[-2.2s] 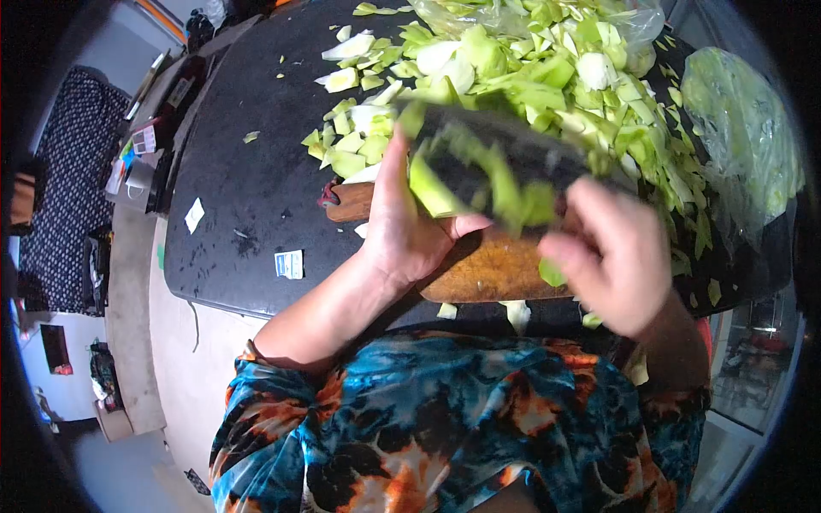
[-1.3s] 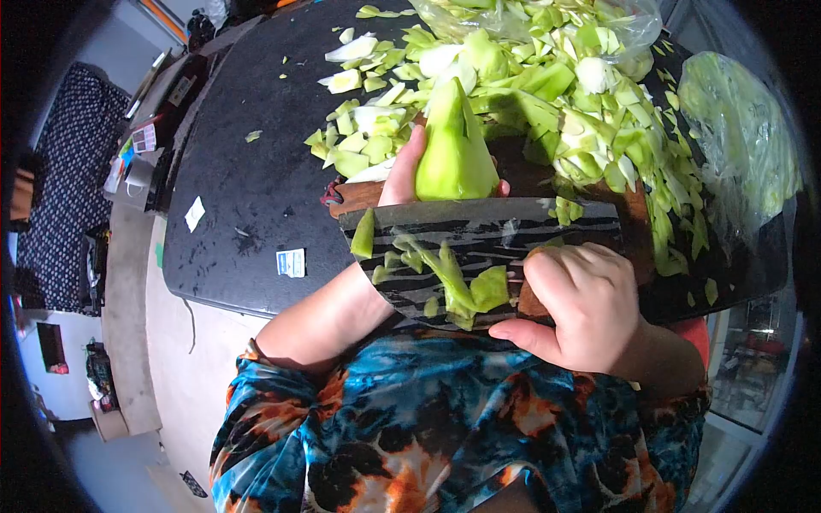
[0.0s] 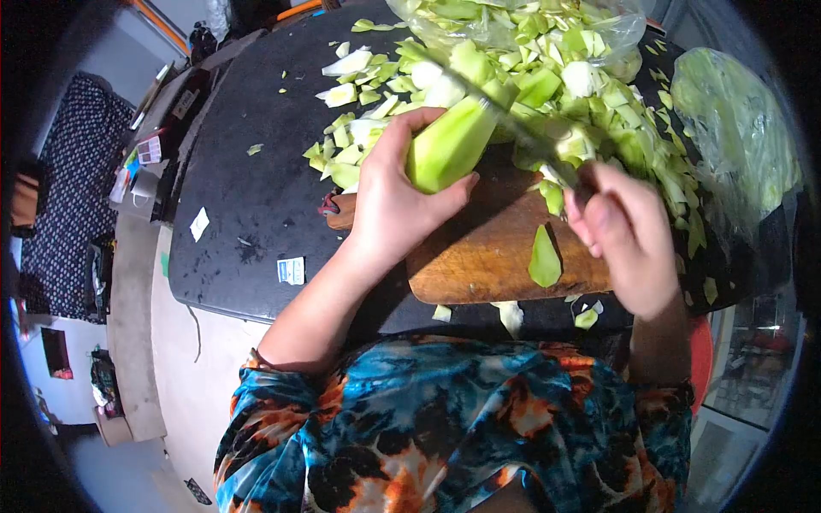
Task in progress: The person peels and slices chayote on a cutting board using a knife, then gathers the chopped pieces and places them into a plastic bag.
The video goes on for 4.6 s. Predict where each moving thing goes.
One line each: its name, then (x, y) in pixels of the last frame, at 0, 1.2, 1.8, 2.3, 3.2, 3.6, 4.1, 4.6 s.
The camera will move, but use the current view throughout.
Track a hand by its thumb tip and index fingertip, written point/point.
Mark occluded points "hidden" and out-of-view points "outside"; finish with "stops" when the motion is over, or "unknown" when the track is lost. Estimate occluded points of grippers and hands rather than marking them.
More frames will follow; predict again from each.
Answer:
black striped cleaver with wooden handle: (513, 124) (556, 124) (489, 240) (474, 255) (455, 270) (553, 109) (454, 287) (480, 238)
peeled green chayote: (454, 141) (406, 153) (466, 164) (451, 173) (435, 178) (430, 195) (431, 189) (431, 161)
left hand: (465, 180)/(435, 120) (437, 195)/(398, 132) (439, 197)/(446, 172) (391, 191)/(463, 188) (389, 182)/(436, 165) (386, 178)/(426, 154) (395, 175)/(440, 168) (384, 189)/(431, 171)
right hand: (571, 200)/(581, 221) (561, 185)/(599, 175) (505, 318)/(533, 288) (483, 327)/(516, 299) (462, 340)/(505, 309) (570, 160)/(590, 176) (473, 356)/(510, 318) (492, 305)/(531, 277)

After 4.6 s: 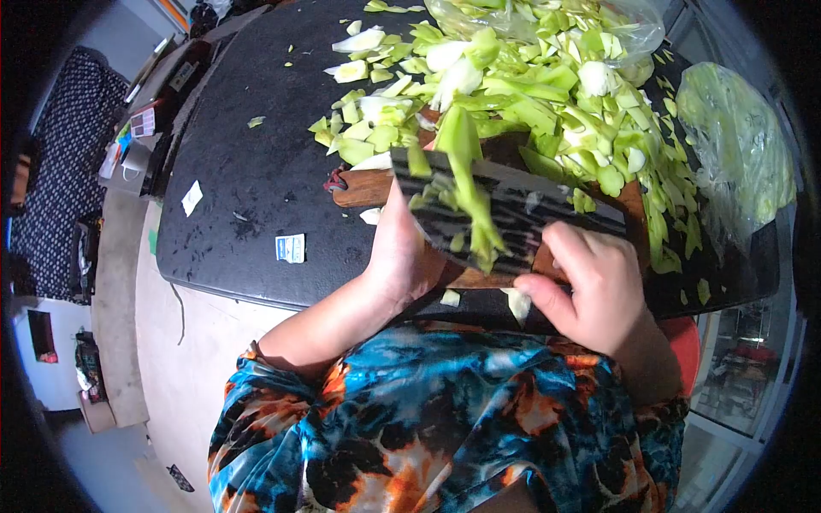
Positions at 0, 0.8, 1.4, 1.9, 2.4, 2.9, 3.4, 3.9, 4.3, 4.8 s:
black striped cleaver with wooden handle: (507, 218) (533, 211) (532, 227) (593, 108) (529, 263) (578, 174) (541, 258) (619, 142) (538, 261) (543, 272)
peeled green chayote: (457, 139) (464, 137) (466, 139) (492, 177) (482, 166) (482, 177) (494, 170) (491, 176) (489, 167) (492, 169)
left hand: (409, 162)/(453, 149) (471, 195)/(472, 150) (476, 195)/(467, 145) (508, 231)/(489, 152) (503, 217)/(463, 137) (508, 234)/(482, 150) (505, 213)/(487, 154) (503, 243)/(482, 149) (515, 226)/(469, 141) (517, 237)/(472, 135)
right hand: (516, 287)/(554, 260) (573, 269)/(596, 250) (550, 295)/(588, 267) (606, 150)/(625, 163) (558, 329)/(597, 297) (590, 235)/(618, 233) (567, 323)/(601, 287) (624, 194)/(639, 204) (554, 326)/(593, 297) (562, 333)/(600, 308)

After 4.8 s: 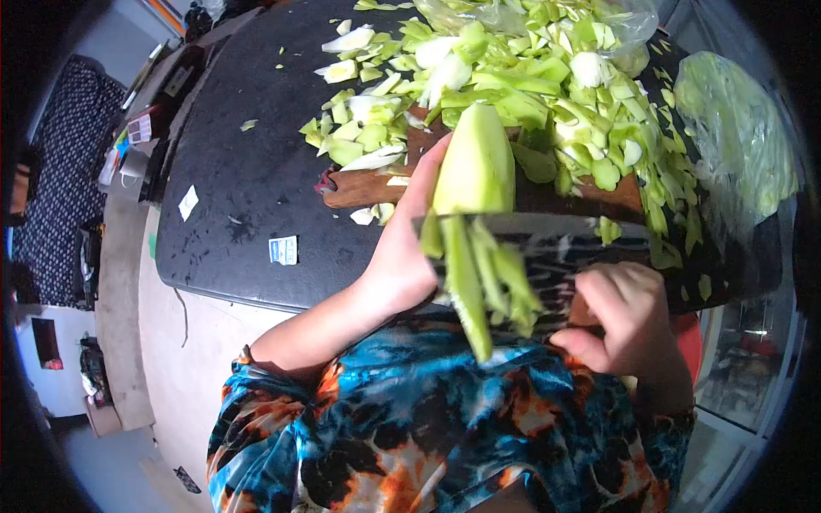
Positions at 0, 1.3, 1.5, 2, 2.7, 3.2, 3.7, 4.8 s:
black striped cleaver with wooden handle: (532, 272) (542, 246) (530, 266) (544, 218) (549, 191) (538, 189) (596, 105) (525, 183)
peeled green chayote: (476, 167) (454, 155) (463, 162) (456, 148) (465, 116) (437, 187) (464, 158) (429, 167)
left hand: (502, 236)/(456, 133) (481, 227)/(448, 140) (490, 235)/(431, 131) (481, 228)/(443, 138) (479, 236)/(467, 142) (395, 156)/(467, 154) (468, 211)/(451, 107) (392, 121)/(450, 125)
right hand: (552, 335)/(592, 308) (561, 312)/(590, 284) (547, 330)/(582, 301) (557, 281)/(592, 258) (568, 267)/(602, 235) (549, 251)/(587, 229) (602, 176)/(625, 171) (560, 269)/(585, 236)

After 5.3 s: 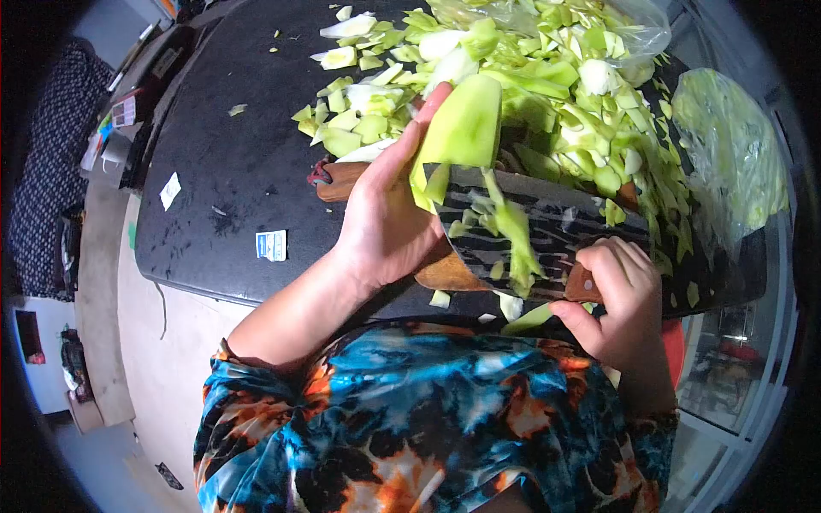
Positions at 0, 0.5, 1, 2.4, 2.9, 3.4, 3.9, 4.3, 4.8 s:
black striped cleaver with wooden handle: (532, 233) (518, 244) (584, 125) (618, 91) (575, 193) (528, 172) (506, 143) stops
peeled green chayote: (459, 135) (449, 135) (463, 165) (461, 147) (478, 185) (482, 179) (483, 174) (486, 172) (493, 174)
left hand: (417, 122)/(451, 95) (407, 129)/(455, 119) (422, 144)/(463, 124) (437, 131)/(465, 111) (452, 216)/(463, 142) (462, 192)/(462, 133) (468, 185)/(464, 131) stops
right hand: (548, 306)/(583, 267) (527, 318)/(564, 273) (589, 182)/(612, 185) (633, 135)/(639, 156) (622, 241)/(628, 207) (592, 198)/(594, 182) (579, 154)/(593, 145) (568, 144)/(583, 134) (558, 148)/(572, 138)

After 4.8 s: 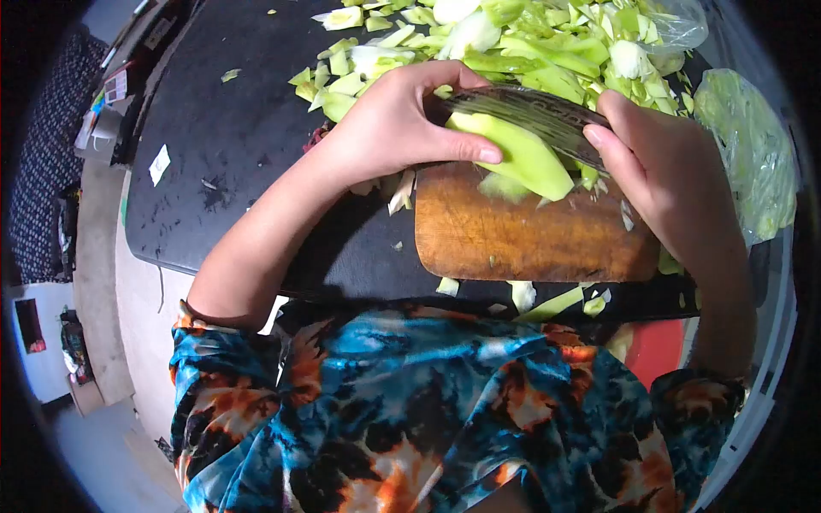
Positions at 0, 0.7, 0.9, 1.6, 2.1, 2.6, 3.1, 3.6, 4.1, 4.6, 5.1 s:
black striped cleaver with wooden handle: (539, 118) (540, 142) (566, 124) (549, 137) (561, 141) (560, 138) (560, 140) (560, 142) (549, 151) (555, 166) (668, 99)
peeled green chayote: (518, 154) (530, 161) (536, 162) (533, 160) (535, 159) (534, 157) (534, 158) (534, 162) (531, 171) (550, 188) (517, 189)
left hand: (491, 160)/(488, 99) (510, 195)/(521, 121) (518, 194)/(518, 114) (512, 188)/(520, 113) (511, 183)/(521, 112) (514, 185)/(520, 113) (515, 184)/(520, 113) (514, 188)/(523, 113) (504, 200)/(523, 117) (539, 255)/(599, 104) (494, 212)/(496, 118)
right hand: (600, 134)/(615, 125) (624, 155)/(647, 145) (643, 152)/(669, 138) (638, 161)/(659, 161) (641, 172)/(659, 167) (642, 169)/(658, 166) (649, 170)/(665, 165) (632, 166)/(650, 162) (618, 182)/(634, 177) (590, 198)/(603, 189) (714, 84)/(707, 119)

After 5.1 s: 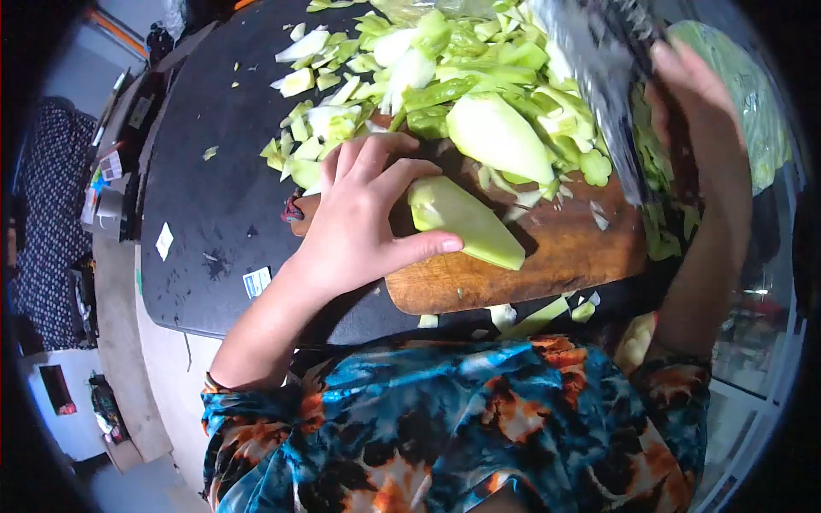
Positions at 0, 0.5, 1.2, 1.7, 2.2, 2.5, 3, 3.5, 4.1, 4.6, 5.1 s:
black striped cleaver with wooden handle: (603, 83) (578, 94) (526, 78) (543, 85) (532, 116) (528, 121) (534, 129) (529, 136) (507, 127) (522, 143) (511, 147)
peeled green chayote: (464, 223) (504, 211) (408, 133) (415, 153) (440, 176) (440, 181) (446, 183) (443, 185) (466, 223) (476, 224) (471, 212)
left hand: (447, 249)/(429, 161) (492, 230)/(483, 177) (421, 124)/(400, 86) (439, 150)/(411, 104) (470, 181)/(434, 135) (470, 175)/(443, 132) (472, 182)/(443, 139) (461, 167)/(447, 142) (489, 232)/(478, 181) (469, 184)/(497, 193) (460, 172)/(475, 177)
right hand: (648, 47)/(652, 90) (624, 48)/(619, 87) (577, 110)/(552, 82) (594, 136)/(570, 77) (575, 142)/(550, 102) (574, 135)/(546, 97) (584, 133)/(552, 102) (575, 135)/(545, 108) (574, 164)/(538, 118) (573, 171)/(543, 110) (554, 163)/(521, 115)

